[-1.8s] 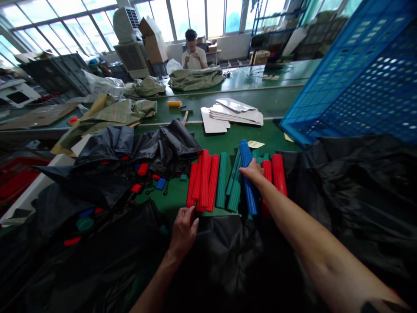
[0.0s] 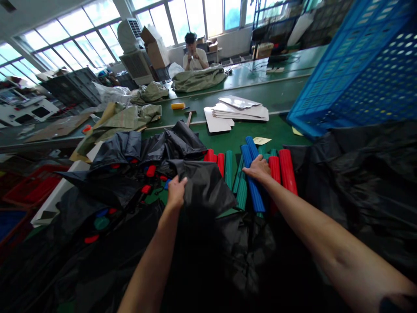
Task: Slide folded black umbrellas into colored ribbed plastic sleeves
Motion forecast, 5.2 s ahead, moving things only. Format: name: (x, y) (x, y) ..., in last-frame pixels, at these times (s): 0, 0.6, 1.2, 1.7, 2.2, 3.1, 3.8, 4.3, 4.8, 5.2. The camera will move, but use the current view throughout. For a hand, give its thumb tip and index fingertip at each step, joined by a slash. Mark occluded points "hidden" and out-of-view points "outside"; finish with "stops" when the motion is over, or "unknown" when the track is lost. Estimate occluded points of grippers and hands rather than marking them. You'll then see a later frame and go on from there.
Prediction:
black drawstring bag: (202, 187) (202, 178) stops
blue ribbed plastic tube: (252, 180) (252, 180) (253, 179) (258, 174) (272, 157) (310, 164) (315, 179) (279, 191) (275, 176) (270, 182)
red ribbed plastic tube: (275, 177) (275, 177) (275, 177) (275, 177) (275, 177) (277, 171) (292, 170) (291, 178) (290, 185) (286, 186)
green ribbed plastic tube: (242, 187) (242, 187) (242, 187) (242, 187) (242, 187) (242, 187) (242, 187) (242, 187) (242, 187) (246, 174)
left hand: (187, 177)/(187, 171) (185, 191)/(196, 185) (234, 207)/(227, 199) (233, 203)/(231, 200) (248, 187)/(247, 188) (292, 188)/(286, 187) (285, 168)/(282, 166) unknown
right hand: (243, 168)/(260, 157) (244, 168)/(260, 157) (245, 167)/(254, 159) (254, 162)/(259, 160) (272, 148)/(275, 148) (305, 143)/(307, 144) (308, 146)/(305, 151) (273, 160)/(270, 167) (278, 168)/(276, 172) (280, 171)/(267, 168)

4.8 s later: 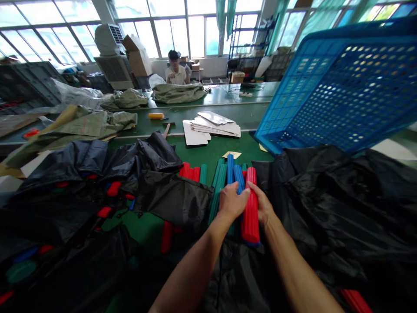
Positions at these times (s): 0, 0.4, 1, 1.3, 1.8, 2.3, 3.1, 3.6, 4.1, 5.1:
black drawstring bag: (175, 200) (175, 200) (175, 200) (175, 200) (175, 200) (170, 197) (157, 187) (170, 197) (183, 189) (193, 170)
blue ribbed plastic tube: (242, 193) (238, 198) (239, 193) (238, 194) (238, 210) (232, 225) (225, 244) (208, 268) (209, 262) (223, 250)
red ribbed plastic tube: (251, 206) (248, 207) (254, 218) (258, 228) hidden hidden hidden hidden outside hidden
green ribbed plastic tube: (218, 191) (219, 191) (246, 193) (250, 195) (249, 220) (242, 235) (224, 267) (212, 286) (215, 279) (232, 272)
left hand: (243, 193)/(238, 189) (218, 209)/(216, 206) (244, 220)/(237, 203) (248, 227)/(243, 209) (222, 211)/(218, 208) (194, 218)/(193, 221) (148, 205)/(152, 208) (166, 202)/(172, 200) (178, 200)/(184, 199) (211, 203)/(213, 200)
right hand: (245, 185)/(243, 188) (247, 187)/(237, 184) (251, 189)/(235, 188) (252, 191)/(235, 190) (254, 194)/(234, 191) (244, 200)/(225, 201) (237, 218)/(215, 221) (217, 246)/(201, 238) (215, 238)/(202, 236) (231, 205)/(214, 213)

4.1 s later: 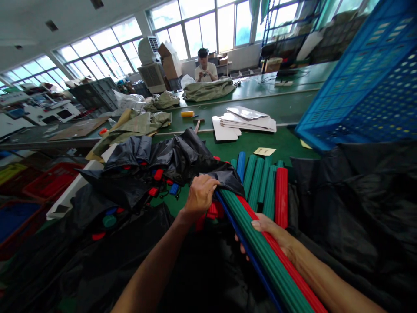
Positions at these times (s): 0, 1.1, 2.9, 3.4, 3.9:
black drawstring bag: (222, 177) (232, 159) (249, 180) (252, 182) (257, 172)
blue ribbed plastic tube: (246, 243) (259, 237) hidden (256, 174) (266, 163)
red ribbed plastic tube: (277, 249) hidden hidden (271, 163) (255, 135)
green ribbed plastic tube: (262, 245) (280, 242) hidden (253, 159) (255, 150)
left hand: (216, 186)/(220, 186) (248, 192)/(249, 190) (247, 209)/(248, 212) (240, 176)/(242, 174) (247, 169)/(252, 166)
right hand: (251, 224)/(237, 221) (268, 197)/(249, 202) unknown

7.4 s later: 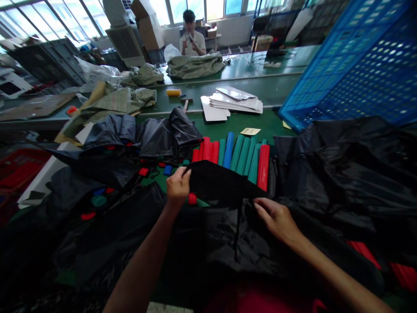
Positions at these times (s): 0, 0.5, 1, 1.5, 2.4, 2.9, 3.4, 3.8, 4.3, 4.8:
black drawstring bag: (218, 184) (164, 180) (163, 203) (161, 210) (178, 188) stops
blue ribbed plastic tube: (229, 150) (229, 150) (229, 150) (229, 150) (235, 148) (241, 158) (232, 149) (233, 161) (230, 151) (236, 143)
green ribbed plastic tube: (222, 153) (222, 153) (222, 153) (222, 153) (222, 153) (226, 148) (228, 151) (242, 157) (242, 159) (240, 153)
red ribbed plastic tube: (207, 150) (207, 150) (207, 150) (207, 150) (207, 150) (207, 150) (207, 150) (208, 152) (234, 159) (232, 156)
left hand: (189, 172)/(190, 174) (128, 139)/(128, 141) (127, 169)/(117, 165) (209, 207)/(206, 210) (223, 186)/(220, 183) (226, 169)/(225, 173) (242, 183)/(232, 171) (209, 170)/(202, 165) (234, 171)/(231, 173) (234, 168)/(227, 167)
right hand: (255, 204)/(252, 202) (228, 191)/(231, 173) (209, 198)/(217, 203) (203, 199)/(210, 205) (234, 157)/(236, 158) (244, 168)/(242, 165) (229, 166)/(229, 171) (244, 167)/(230, 168) (241, 168)/(233, 167) (235, 167)/(226, 167)

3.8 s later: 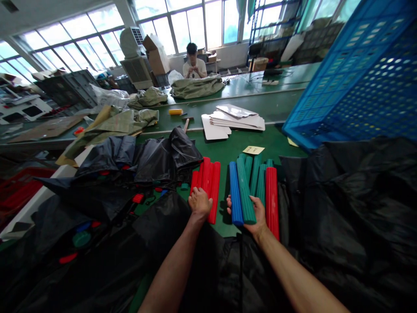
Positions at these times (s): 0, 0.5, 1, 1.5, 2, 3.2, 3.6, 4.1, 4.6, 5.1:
black drawstring bag: (166, 228) (166, 228) (166, 228) (166, 228) (166, 228) (248, 182) (241, 192) (193, 155) (200, 158) (203, 159)
blue ribbed plastic tube: (235, 194) (231, 181) (237, 171) (230, 181) (232, 197) (310, 234) (295, 262) (258, 250) (259, 275) (254, 280)
green ribbed plastic tube: (245, 191) (245, 194) (240, 186) (246, 178) (239, 184) hidden (269, 153) (259, 188) (251, 219) (250, 235)
red ribbed plastic tube: (206, 180) (235, 194) (231, 189) (238, 182) (245, 190) (336, 231) (325, 255) (269, 234) (254, 242) (247, 250)
left hand: (210, 197)/(202, 191) (237, 201)/(234, 203) (237, 197)/(229, 195) (247, 208)/(236, 190) (251, 234)/(238, 215) (239, 164)/(240, 165) (245, 162)/(247, 163) (226, 158)/(231, 157) (226, 163)/(228, 162) (228, 173)/(228, 171)
right hand: (249, 196)/(233, 197) (245, 197)/(237, 195) (238, 195)/(229, 195) (241, 194)/(230, 191) (251, 195)/(233, 194) (355, 255)/(307, 235) outside/(290, 269) (273, 239)/(257, 233) (257, 249)/(247, 234) (257, 272)/(243, 246)

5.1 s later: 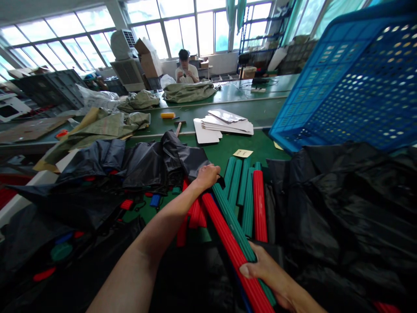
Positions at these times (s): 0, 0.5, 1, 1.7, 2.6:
black drawstring bag: (194, 163) (199, 164) (206, 166) (220, 174) (224, 175)
blue ribbed plastic tube: (238, 278) (235, 264) (232, 252) (236, 233) hidden
green ribbed plastic tube: (238, 237) (237, 223) (236, 218) hidden hidden
red ribbed plastic tube: (235, 250) (244, 251) (244, 248) (248, 233) hidden
left hand: (218, 176)/(218, 174) (222, 183)/(223, 183) (230, 196)/(230, 197) (214, 201)/(215, 200) (232, 201)/(234, 201)
right hand: (245, 271)/(232, 248) (246, 252)/(232, 241) (241, 237)/(231, 236) (245, 220)/(231, 226) unknown

